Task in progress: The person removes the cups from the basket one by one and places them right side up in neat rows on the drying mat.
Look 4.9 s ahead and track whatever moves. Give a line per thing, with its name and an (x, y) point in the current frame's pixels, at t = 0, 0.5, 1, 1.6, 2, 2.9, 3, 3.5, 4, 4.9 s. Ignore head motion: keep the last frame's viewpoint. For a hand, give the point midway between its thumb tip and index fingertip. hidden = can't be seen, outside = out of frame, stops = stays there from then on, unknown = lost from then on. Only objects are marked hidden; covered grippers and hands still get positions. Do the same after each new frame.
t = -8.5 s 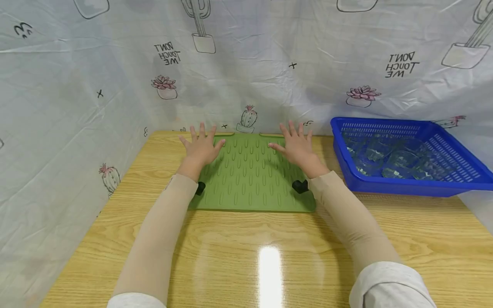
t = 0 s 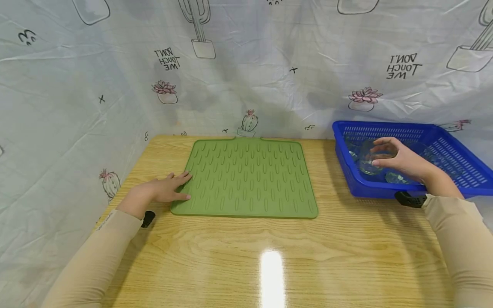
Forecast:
clear glass mug: (377, 158) (382, 156) (382, 151) (369, 146) (358, 146) (328, 142) (325, 143) (312, 143) (298, 144) (274, 146)
right hand: (372, 153) (377, 151) (376, 146) (362, 140) (351, 140) (321, 136) (317, 137) (305, 136) (292, 139) (267, 142)

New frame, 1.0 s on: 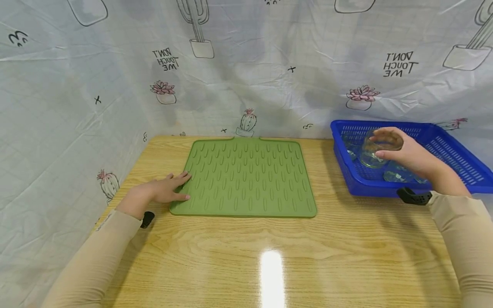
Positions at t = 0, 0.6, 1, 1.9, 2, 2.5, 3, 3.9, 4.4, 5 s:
clear glass mug: (380, 150) (366, 145) (356, 145) (326, 141) (323, 142) (310, 142) (296, 143) (272, 146) (263, 148) (250, 149)
right hand: (374, 144) (360, 139) (349, 139) (319, 135) (316, 136) (304, 136) (290, 138) (266, 142) (257, 142) (243, 143)

